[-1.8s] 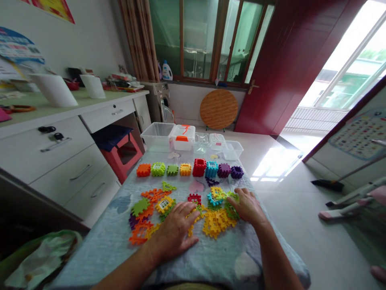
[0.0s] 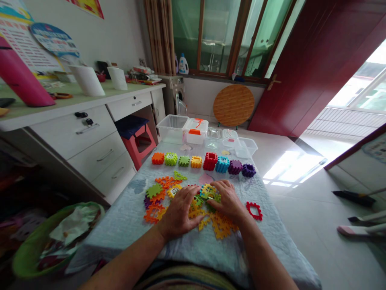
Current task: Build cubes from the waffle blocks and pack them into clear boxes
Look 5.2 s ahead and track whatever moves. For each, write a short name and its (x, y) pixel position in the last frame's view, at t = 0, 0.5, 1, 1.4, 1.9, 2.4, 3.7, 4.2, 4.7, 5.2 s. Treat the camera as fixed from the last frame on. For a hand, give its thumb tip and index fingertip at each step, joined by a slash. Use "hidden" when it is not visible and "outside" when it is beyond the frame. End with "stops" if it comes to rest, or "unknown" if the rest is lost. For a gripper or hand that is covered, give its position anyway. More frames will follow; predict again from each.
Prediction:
yellow window waffle tile: (207, 190) (210, 189) (209, 189) (212, 189) (214, 189) (214, 189) (199, 160) stops
olive green waffle tile: hidden hidden hidden hidden hidden hidden hidden (243, 215) (243, 215) (228, 210)
blue window waffle tile: (203, 196) (206, 194) (213, 190) stops
red frame waffle tile: (254, 211) (254, 211) (254, 211) (254, 211) (254, 211) (254, 211) (254, 211) (254, 211) (254, 211) (237, 198)
left hand: (200, 215)/(201, 189) (192, 217)/(198, 197) (198, 195)/(210, 182) (208, 193)/(216, 186) (208, 193)/(212, 189) (209, 194)/(214, 187) (196, 167)/(203, 153) (197, 220)/(200, 193) (232, 244)/(234, 235) (210, 220)/(218, 218)
right hand: (209, 200)/(209, 186) (218, 194)/(214, 189) (223, 192)/(217, 188) (230, 185)/(226, 181) (228, 186)/(225, 183) (230, 185)/(226, 182) (232, 184)/(228, 181) (235, 182)/(232, 179) (248, 223)/(249, 202) (234, 206)/(232, 203)

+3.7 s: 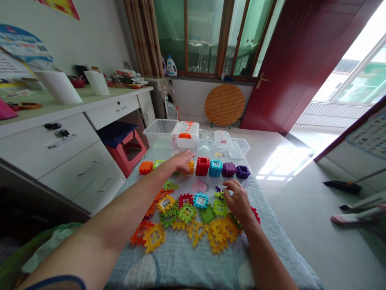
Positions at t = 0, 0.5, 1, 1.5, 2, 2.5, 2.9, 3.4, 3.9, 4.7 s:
olive green waffle tile: hidden (239, 224) (239, 224) (222, 220) (226, 223) (226, 223) (226, 223) (226, 223) (226, 223) (229, 220)
red frame waffle tile: (255, 215) (253, 216) (251, 216) (232, 204) hidden hidden hidden hidden hidden hidden
green window waffle tile: (187, 213) (187, 213) (187, 213) (185, 205) stops
lime lattice waffle tile: (220, 208) (220, 208) (220, 208) (220, 208) hidden hidden hidden hidden (217, 188) (210, 198)
left hand: (188, 173)/(195, 158) (189, 235)/(192, 204) (230, 258)/(231, 247) (205, 233)/(213, 230) (164, 191)/(166, 188) (157, 190)/(157, 188) (153, 188)/(153, 187) (145, 183)/(149, 183) (152, 191)/(150, 185) (150, 214)/(150, 200)
right hand: (226, 190)/(222, 187) (229, 187)/(226, 184) (245, 230)/(245, 207) (229, 213)/(227, 211) (211, 198)/(211, 193) (214, 195)/(212, 192) (216, 197)/(213, 198) (218, 200)/(215, 198) (220, 188)/(220, 188) (227, 227)/(221, 212)

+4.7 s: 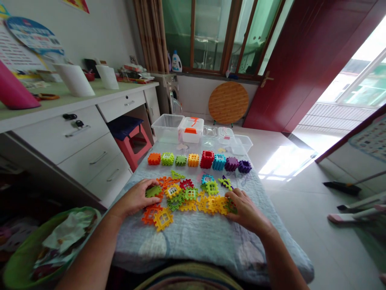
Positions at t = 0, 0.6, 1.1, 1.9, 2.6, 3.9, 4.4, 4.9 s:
solid green waffle tile: (153, 192) (166, 183) (188, 183) (208, 185) (211, 185) (183, 158) stops
olive green waffle tile: (231, 206) (200, 181) (204, 182) (209, 185) (212, 186) (183, 160) (183, 159) hidden
left hand: (159, 198)/(159, 187) (173, 189)/(174, 173) (191, 190)/(191, 173) (209, 191)/(211, 177) (213, 192)/(210, 182) (181, 164)/(185, 155) (181, 164)/(185, 156) (180, 171)/(186, 164)
right hand: (229, 213)/(224, 200) (200, 190)/(199, 173) (204, 189)/(203, 174) (226, 174)/(222, 171) stops

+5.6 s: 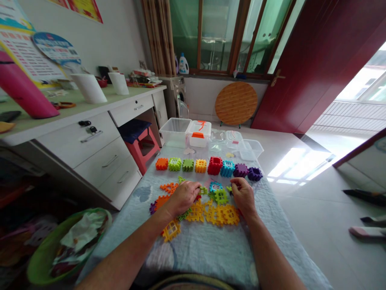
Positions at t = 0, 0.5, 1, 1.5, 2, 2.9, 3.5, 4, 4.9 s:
yellow window waffle tile: (182, 197) (182, 197) (182, 200) (179, 200) (180, 201) (168, 191) hidden hidden (166, 190)
green lattice waffle tile: (183, 208) (183, 208) (183, 208) (183, 208) (183, 208) (183, 208) (183, 201) (188, 192) (200, 191)
left hand: (200, 190)/(201, 194) (186, 197)/(192, 186) (178, 204)/(189, 196) (172, 201)/(185, 195) (174, 209)/(188, 195) (163, 191)/(170, 185) (179, 202)/(187, 198) (186, 193)/(190, 184) (199, 195)/(205, 184)

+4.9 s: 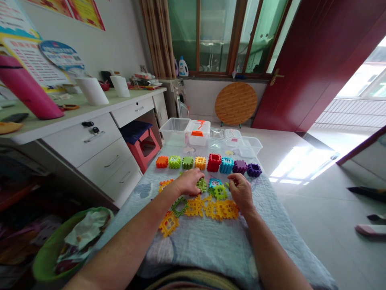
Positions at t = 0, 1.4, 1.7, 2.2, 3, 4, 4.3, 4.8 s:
yellow window waffle tile: (165, 185) (165, 185) (165, 185) (165, 185) (166, 188) (157, 187) (158, 187) (189, 187)
green window waffle tile: (201, 185) (189, 159) stops
green lattice waffle tile: (199, 186) (190, 162) (190, 161) (190, 162) hidden hidden hidden hidden
left hand: (198, 191)/(204, 180) (186, 163)/(191, 156) (186, 165)/(191, 157) (186, 166)/(192, 156) (163, 193)/(165, 186) (155, 186)/(157, 180) (160, 187)/(161, 181) (189, 191)/(192, 182)

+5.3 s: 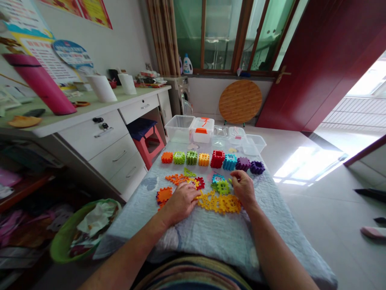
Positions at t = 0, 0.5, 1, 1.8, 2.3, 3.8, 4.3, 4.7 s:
yellow window waffle tile: (194, 190) (192, 184) (192, 183) (192, 183) (192, 183) (195, 184) (201, 184) (199, 183)
green frame waffle tile: (183, 196) (183, 196) (183, 196) (183, 196) (188, 196) (193, 205) stops
left hand: (198, 201)/(203, 199) (191, 184)/(197, 181) (186, 196)/(191, 175) (180, 199)/(189, 179) (187, 205)/(199, 181) (197, 187)/(194, 173) (202, 190)/(203, 171) (199, 190)/(201, 171)

